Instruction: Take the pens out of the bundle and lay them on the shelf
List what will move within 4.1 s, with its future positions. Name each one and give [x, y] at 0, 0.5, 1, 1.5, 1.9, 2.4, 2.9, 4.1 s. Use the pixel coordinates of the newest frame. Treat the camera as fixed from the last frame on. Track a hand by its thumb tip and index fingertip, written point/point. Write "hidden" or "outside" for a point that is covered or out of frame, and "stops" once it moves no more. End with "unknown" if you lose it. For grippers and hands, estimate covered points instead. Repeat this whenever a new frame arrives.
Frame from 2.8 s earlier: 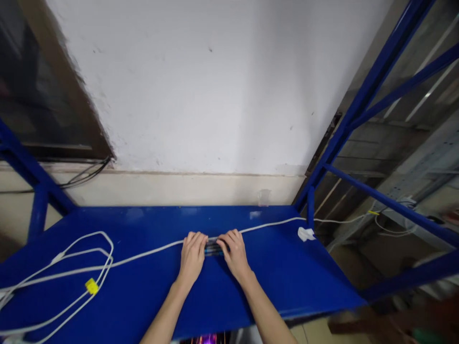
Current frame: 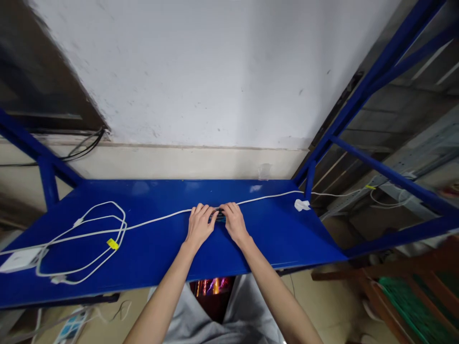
left hand: [217, 212]/[216, 213] [210, 211]/[215, 210] [208, 207]/[212, 207] [220, 226]/[222, 222] [212, 227]/[213, 225] stops
right hand: [224, 211]/[217, 209] [224, 208]/[220, 209] [230, 208]/[226, 212] [225, 217]/[219, 220] [220, 234]/[221, 240] [219, 231]/[217, 235] [222, 230]/[217, 229] [227, 231]/[221, 225]

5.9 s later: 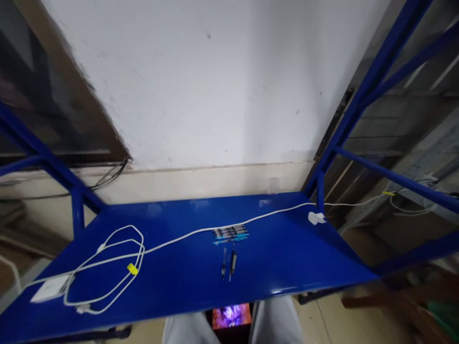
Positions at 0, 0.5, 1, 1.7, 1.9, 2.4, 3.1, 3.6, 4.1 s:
light blue clear pen: [229, 240] [229, 240] [229, 240] [235, 216] [230, 205] [227, 208] [224, 210] stops

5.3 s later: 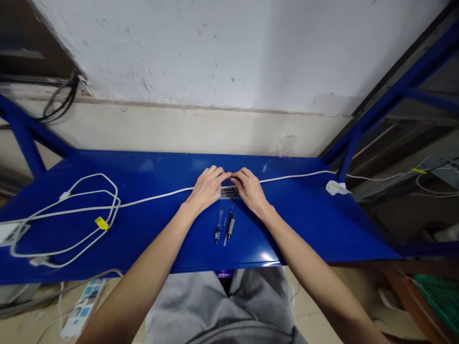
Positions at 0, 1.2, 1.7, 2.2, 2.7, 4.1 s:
light blue clear pen: [227, 176] [208, 170] [209, 172] [209, 171] [209, 172] [211, 177]
light blue pen grip section: hidden [233, 194] [233, 209] [237, 215] [246, 208] [237, 223]
black ink refill: hidden [224, 166] [225, 168] [224, 168] [225, 168] [231, 196]
left hand: [220, 181]/[233, 175] [208, 172]/[213, 177] [209, 175]/[217, 176] [210, 175]/[217, 176] [211, 175]/[217, 176] [218, 168]/[223, 154]
right hand: [233, 178]/[229, 180] [221, 190]/[224, 198] [217, 217]/[220, 220] [221, 221]/[222, 223] [239, 208]/[234, 205] [234, 172]/[236, 183]

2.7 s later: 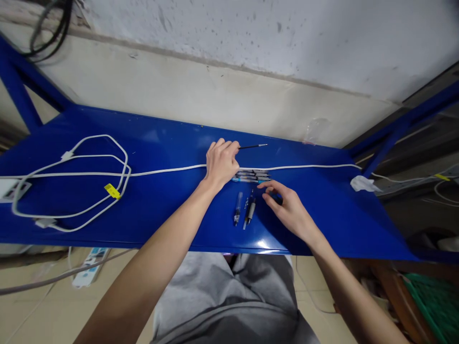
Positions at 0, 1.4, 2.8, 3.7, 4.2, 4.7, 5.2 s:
light blue clear pen: [232, 149] [239, 154] [226, 209] [228, 205] stops
light blue pen grip section: [271, 194] [258, 208] stops
black ink refill: [252, 146] [262, 179] [254, 205] [248, 211] stops
left hand: [231, 153]/[238, 155] [247, 145]/[253, 129] [234, 189]/[227, 194] [261, 144]/[249, 154] [257, 157]/[250, 163] [247, 160]/[244, 168] [241, 161]/[239, 168]
right hand: [263, 194]/[257, 189] [268, 151]/[264, 165] [249, 191]/[257, 189] [249, 191]/[256, 188] [259, 171]/[262, 172] [264, 159]/[261, 166] [255, 163]/[254, 160]

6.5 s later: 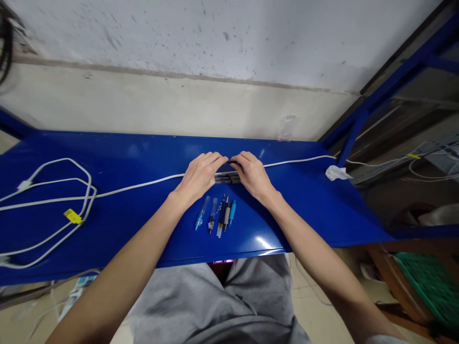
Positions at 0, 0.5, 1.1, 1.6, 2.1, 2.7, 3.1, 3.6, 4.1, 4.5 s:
teal clear pen: [227, 161] [226, 163] [212, 157] [213, 157] [211, 158] [212, 158] [215, 158] [219, 159] [222, 161] [226, 155]
teal pen grip section: hidden hidden [246, 160] [244, 167] [232, 187] [229, 199] [250, 194] [246, 209] [238, 208] [238, 208]
left hand: [212, 167]/[229, 160] [221, 165]/[221, 168] [208, 158]/[210, 163] [207, 158]/[210, 163] [208, 158]/[210, 163] [208, 159]/[211, 163] [211, 160]/[214, 164] [215, 162]/[217, 166] [218, 162]/[220, 167] [217, 157]/[222, 155]
right hand: [233, 163]/[227, 163] [231, 163]/[229, 166] [240, 156]/[238, 163] [230, 163]/[232, 171] [215, 200]/[220, 200] [217, 215]/[216, 214] [237, 187]/[236, 192] [241, 194]/[240, 197] [232, 175]/[235, 166] [251, 130]/[247, 142]

